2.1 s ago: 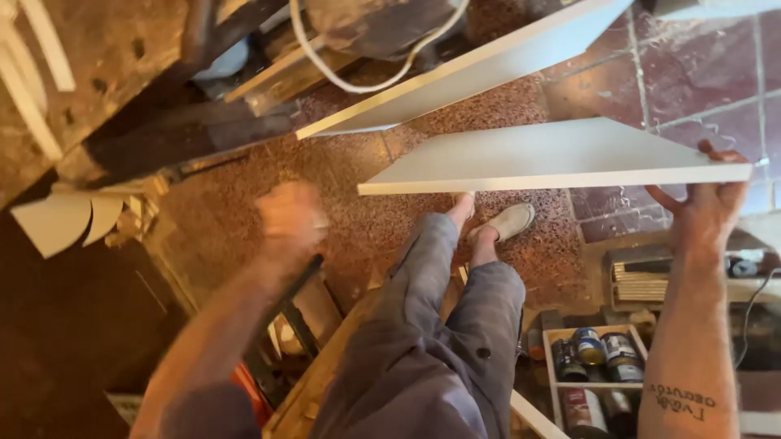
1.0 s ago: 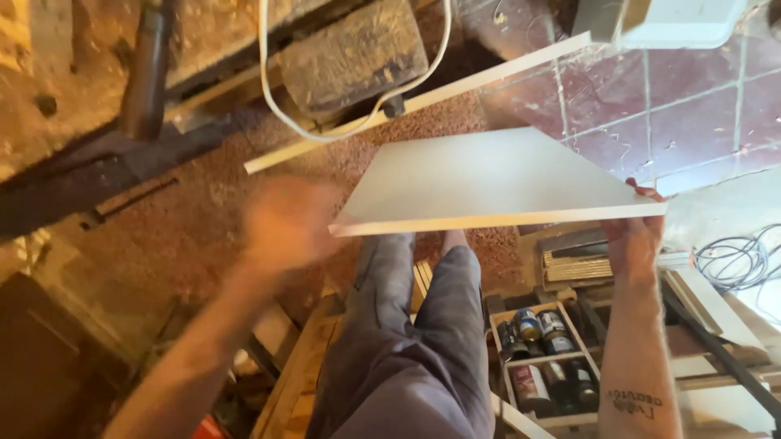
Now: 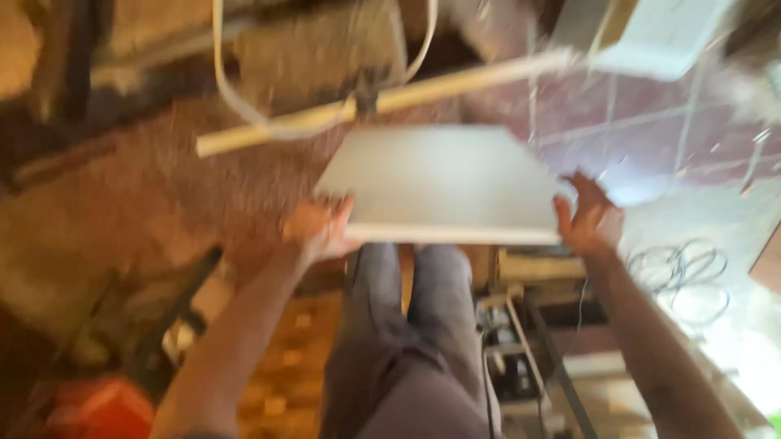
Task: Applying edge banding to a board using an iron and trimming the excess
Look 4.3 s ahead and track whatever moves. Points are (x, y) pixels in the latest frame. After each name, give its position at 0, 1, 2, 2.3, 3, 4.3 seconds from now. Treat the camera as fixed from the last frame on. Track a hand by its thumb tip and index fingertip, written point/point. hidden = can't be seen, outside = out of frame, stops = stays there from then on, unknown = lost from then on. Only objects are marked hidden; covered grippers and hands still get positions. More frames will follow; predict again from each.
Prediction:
white laminated board: (437, 183) (454, 181) (463, 193) (463, 187) (450, 185) (483, 216)
left hand: (362, 236)/(353, 191) (377, 238)/(366, 188) (456, 242)/(467, 188) (428, 254)/(423, 181) (405, 247)/(408, 178) (569, 245)/(585, 184)
right hand: (559, 194)/(567, 173) (560, 193)/(570, 181) (525, 207)/(544, 175) (522, 206)/(537, 173) (530, 212)/(550, 171) (586, 213)/(622, 170)

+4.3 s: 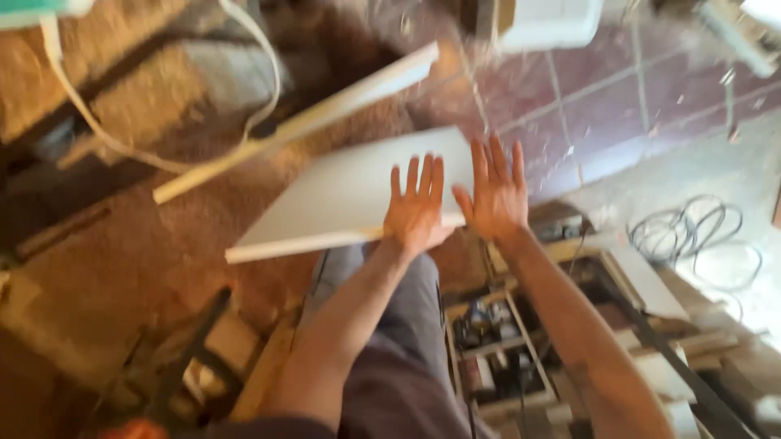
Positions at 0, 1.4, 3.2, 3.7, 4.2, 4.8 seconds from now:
white laminated board: (360, 195) (384, 186) (281, 341) outside outside outside
left hand: (454, 208)/(441, 147) (487, 188)/(506, 125) unknown
right hand: (451, 174)/(474, 128) (520, 168)/(505, 163) outside/(739, 223) unknown

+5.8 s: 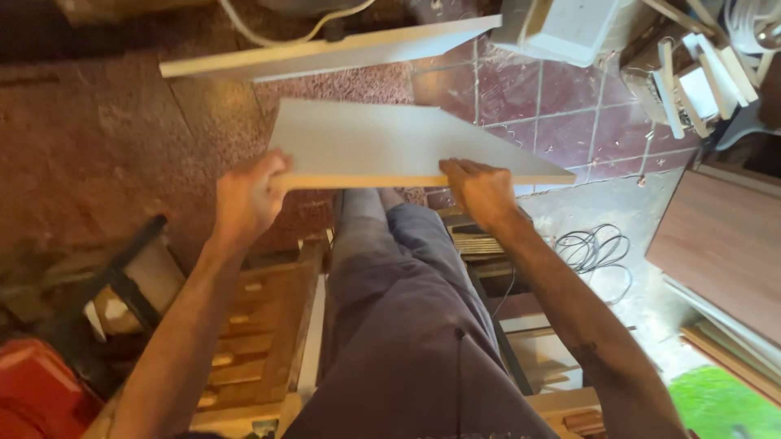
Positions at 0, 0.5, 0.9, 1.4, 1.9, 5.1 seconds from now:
white laminated board: (384, 146) (394, 134) (395, 133) (396, 130) (402, 134) (394, 141)
left hand: (288, 178)/(281, 176) (280, 160)/(280, 149) (285, 159)/(282, 146) (284, 150)/(283, 139) (287, 152)/(284, 139) unknown
right hand: (453, 177)/(443, 168) (430, 158)/(421, 149) (420, 158)/(419, 148) (417, 151)/(407, 130) (543, 200)/(588, 178) (387, 265)/(373, 182)

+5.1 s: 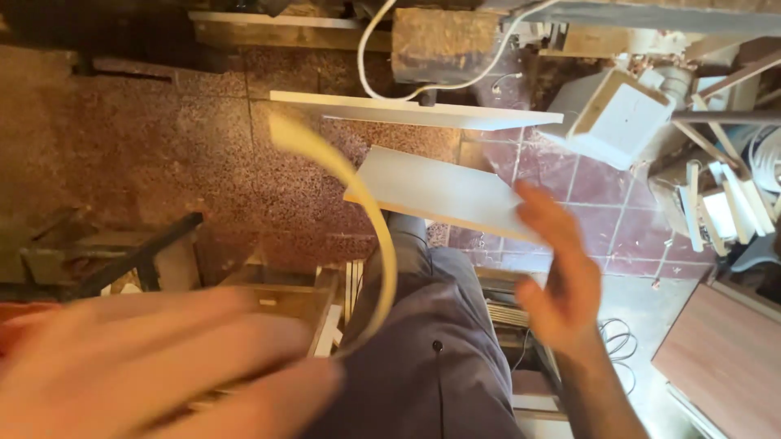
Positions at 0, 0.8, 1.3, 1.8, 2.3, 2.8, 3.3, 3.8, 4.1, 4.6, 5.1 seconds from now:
white edge banding strip: hidden (455, 233) (454, 221) (452, 220) (454, 220) (454, 221) (451, 219) (448, 219) (451, 219) (458, 223) (460, 221)
right hand: (519, 281)/(510, 218) (564, 270)/(572, 267) (565, 247)/(576, 248) (567, 243)/(577, 244) (569, 247)/(575, 245) (572, 247)/(578, 244) (554, 249)/(590, 231) (554, 284)/(591, 268) (555, 268)/(575, 248) (414, 215)/(411, 215) (417, 213)/(414, 214)

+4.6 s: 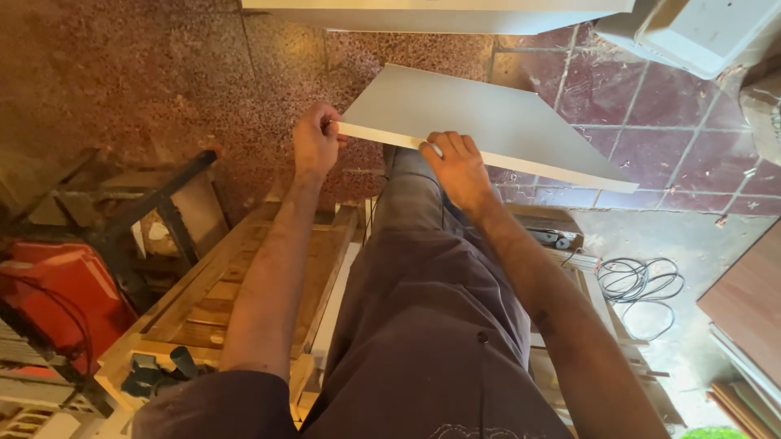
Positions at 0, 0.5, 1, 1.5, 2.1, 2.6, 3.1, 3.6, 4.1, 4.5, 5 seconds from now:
white laminated board: (470, 124) (472, 121) (470, 117) (478, 117) (482, 115) (487, 115) (491, 116) (497, 118) stops
white edge banding strip: (486, 157) (488, 155) (489, 153) (499, 150) (502, 150) (499, 149) (504, 149) (510, 150) stops
green and white clothes iron: hidden hidden hidden hidden outside (299, 118) (314, 109) (320, 108) (323, 111) (329, 112) (335, 113)
left hand: (334, 121)/(339, 118) (333, 118)/(339, 115) (328, 107)/(328, 101) outside (319, 26)/outside (306, 144)/(313, 138) (322, 143)/(329, 116) (327, 143)/(337, 119) (331, 148)/(342, 119) (336, 148)/(346, 121) (341, 149)/(354, 123)
right hand: (428, 149)/(425, 149) (432, 147)/(429, 147) (430, 146)/(428, 144) (437, 144)/(434, 140) (437, 140)/(433, 139) (432, 141)/(430, 140) (435, 138)/(433, 138) (439, 138)/(435, 136) (440, 139)/(437, 142) (440, 139)/(437, 142) (450, 141)/(444, 145)

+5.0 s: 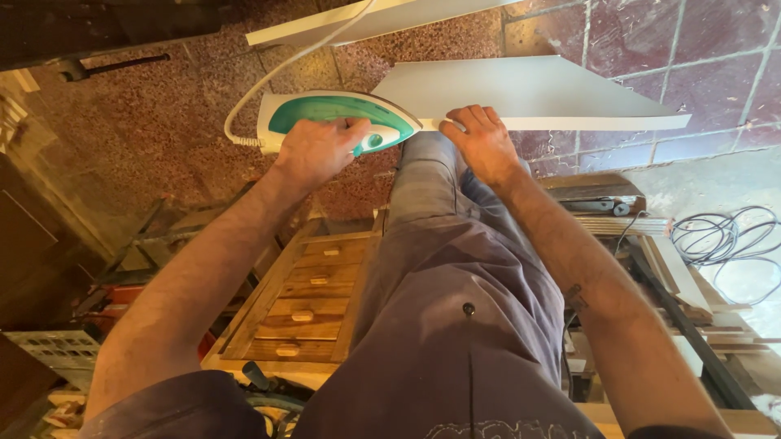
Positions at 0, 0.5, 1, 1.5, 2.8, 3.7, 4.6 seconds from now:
white laminated board: (506, 93) (513, 92) (515, 88) (518, 88) (537, 88) (545, 86) (558, 84)
white edge banding strip: (517, 123) (523, 121) (526, 118) (532, 118) (545, 118) (552, 119) (556, 118)
green and white clothes iron: (337, 123) (342, 121) (348, 119) (355, 118) (384, 116) (407, 117) (438, 114)
left hand: (349, 156)/(355, 128) (355, 155)/(359, 126) (360, 150)/(365, 122) (364, 151)/(371, 122) (391, 150)/(400, 120) (417, 150)/(423, 118) (445, 147)/(453, 117)
right hand: (451, 126)/(447, 131) (460, 124)/(456, 128) (462, 123)/(459, 125) (473, 121)/(466, 125) (508, 120)/(502, 122) (537, 126)/(521, 117) (565, 121)/(552, 113)

